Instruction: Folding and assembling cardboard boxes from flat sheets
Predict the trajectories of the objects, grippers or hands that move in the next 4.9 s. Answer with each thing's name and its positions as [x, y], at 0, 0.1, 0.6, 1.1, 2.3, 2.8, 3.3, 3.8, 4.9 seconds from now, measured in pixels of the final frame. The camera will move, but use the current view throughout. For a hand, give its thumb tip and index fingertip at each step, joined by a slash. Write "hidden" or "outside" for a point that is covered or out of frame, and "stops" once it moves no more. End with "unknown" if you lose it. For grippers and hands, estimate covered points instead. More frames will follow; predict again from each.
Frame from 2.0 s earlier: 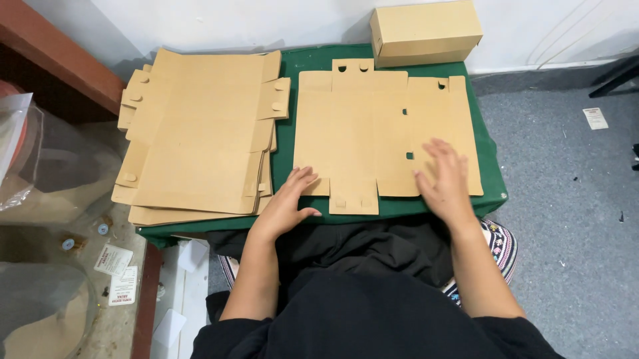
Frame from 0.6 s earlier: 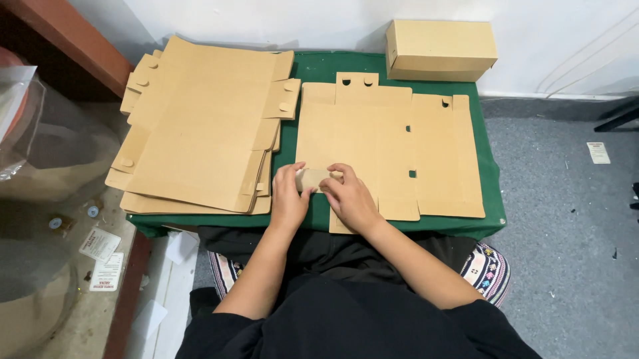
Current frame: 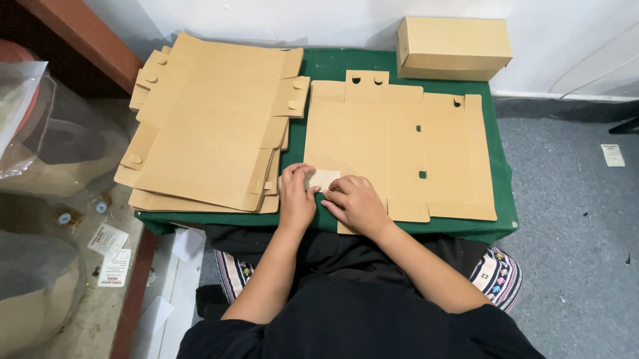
left hand: [320, 187]/[313, 171] [319, 187]/[314, 171] [317, 186]/[315, 170] [316, 187]/[315, 172] [305, 184]/[315, 170] [331, 197]/[349, 196] [357, 188]/[361, 175] [361, 187]/[354, 152] [360, 191]/[353, 154]
right hand: [325, 203]/[327, 197] [324, 202]/[327, 196] [322, 202]/[324, 195] [319, 197]/[327, 197] [354, 240]/[341, 188] [370, 182]/[374, 187] [363, 176]/[365, 152] [363, 193]/[359, 149] [377, 197]/[369, 150]

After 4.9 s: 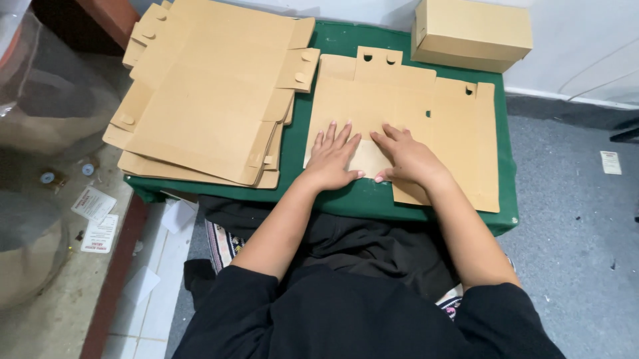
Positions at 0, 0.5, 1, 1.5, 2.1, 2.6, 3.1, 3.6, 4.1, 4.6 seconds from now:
left hand: [362, 176]/[356, 136] [366, 172]/[356, 133] [357, 178]/[356, 140] [360, 179]/[361, 134] [398, 189]/[413, 167] [396, 178]/[399, 151] [398, 180]/[398, 149] [397, 179]/[400, 152] [395, 180]/[399, 154] [387, 180]/[399, 160]
right hand: [378, 183]/[374, 133] [370, 182]/[373, 132] [388, 189]/[377, 139] [408, 223]/[407, 175] [412, 169]/[415, 162] [406, 183]/[416, 150] [407, 181]/[416, 147] [410, 187]/[415, 149] [413, 185]/[426, 149] [447, 227]/[448, 183]

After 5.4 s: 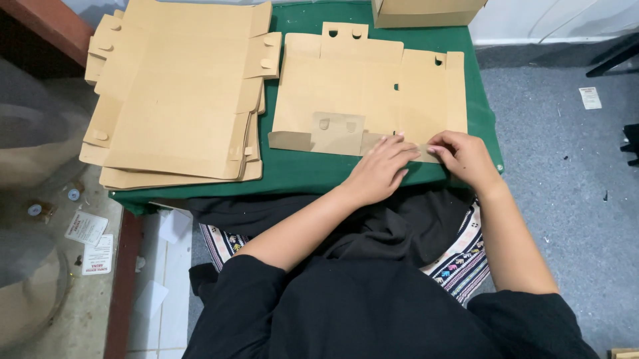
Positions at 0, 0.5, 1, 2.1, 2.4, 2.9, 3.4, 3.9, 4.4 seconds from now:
flat die-cut cardboard box sheet: [371, 102] [373, 101] [370, 98] [369, 96] [375, 92] [378, 87] [374, 86] [378, 84] [378, 105]
left hand: [404, 169]/[416, 156] [405, 177]/[412, 154] [415, 181]/[420, 152] [416, 181]/[423, 155] [425, 171]/[429, 150] [452, 174]/[457, 143] [451, 168]/[453, 141] [450, 172]/[454, 143] [348, 181]/[345, 151]
right hand: [432, 151]/[432, 146] [428, 164]/[431, 142] [425, 162]/[434, 118] [452, 182]/[451, 147] [475, 155]/[475, 151] [469, 135]/[473, 130] [469, 152]/[456, 144] [475, 152]/[460, 146] [394, 86]/[386, 65]

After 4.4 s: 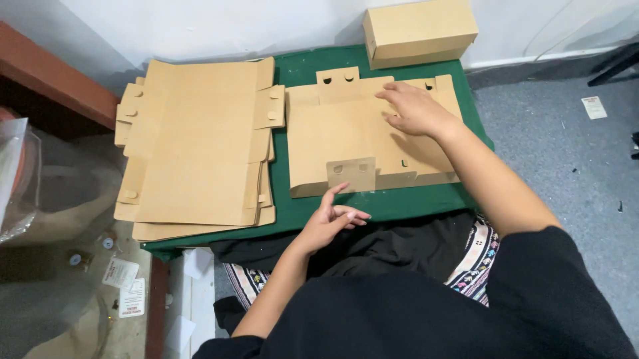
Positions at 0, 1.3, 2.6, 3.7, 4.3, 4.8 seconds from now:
flat die-cut cardboard box sheet: [375, 135] [376, 110] [387, 132] [399, 123] stops
left hand: [351, 214]/[346, 183] [328, 176]/[318, 157] [332, 180]/[342, 145] [321, 173]/[321, 167] [315, 163]/[311, 159] [318, 170]/[309, 159]
right hand: [389, 117]/[380, 97] [430, 51]/[438, 40] [448, 157]/[457, 134] [480, 133]/[486, 123] [334, 174]/[333, 173] [334, 177]/[332, 173]

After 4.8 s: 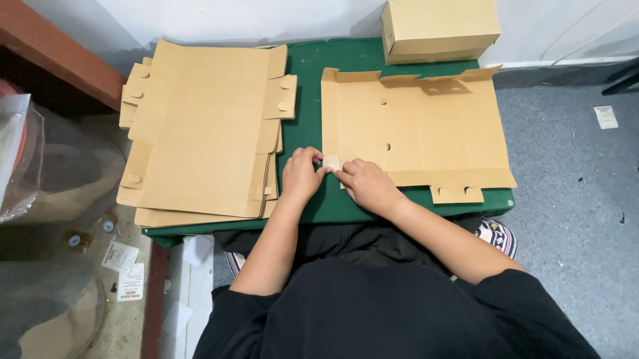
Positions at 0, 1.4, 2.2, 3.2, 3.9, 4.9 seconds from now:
flat die-cut cardboard box sheet: [414, 130] [407, 132] [400, 135] stops
left hand: [327, 172]/[319, 161] [323, 168]/[317, 160] [340, 193]/[348, 179] [354, 198]/[348, 170] [361, 194]/[348, 171] [364, 202]/[354, 171]
right hand: [343, 180]/[341, 176] [343, 199]/[338, 180] [357, 164]/[357, 157] [359, 173]/[360, 150] [360, 175]/[367, 149] [384, 202]/[385, 170]

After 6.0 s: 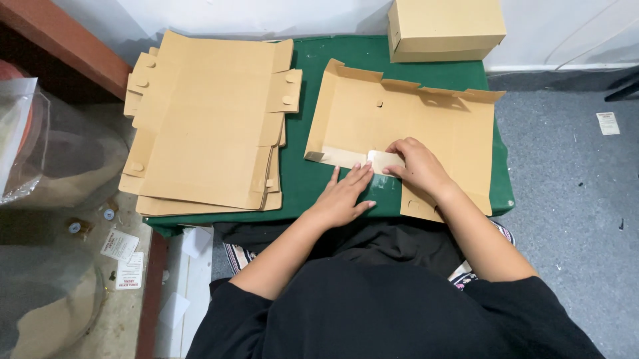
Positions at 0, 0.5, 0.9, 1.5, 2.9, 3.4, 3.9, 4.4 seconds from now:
flat die-cut cardboard box sheet: [404, 137] [406, 136] [405, 136] [404, 136] [399, 118] stops
left hand: [370, 206]/[372, 171] [380, 199]/[375, 171] [382, 199]/[377, 171] [379, 199]/[377, 171] [375, 191]/[369, 159] [394, 185]/[392, 158] [416, 194]/[419, 163] [418, 194]/[420, 162]
right hand: [389, 170]/[390, 153] [384, 178]/[393, 148] [393, 180]/[398, 143] [396, 180]/[402, 147] [428, 216]/[422, 169] [436, 151]/[448, 137] [434, 155]/[451, 129] [438, 142]/[440, 136]

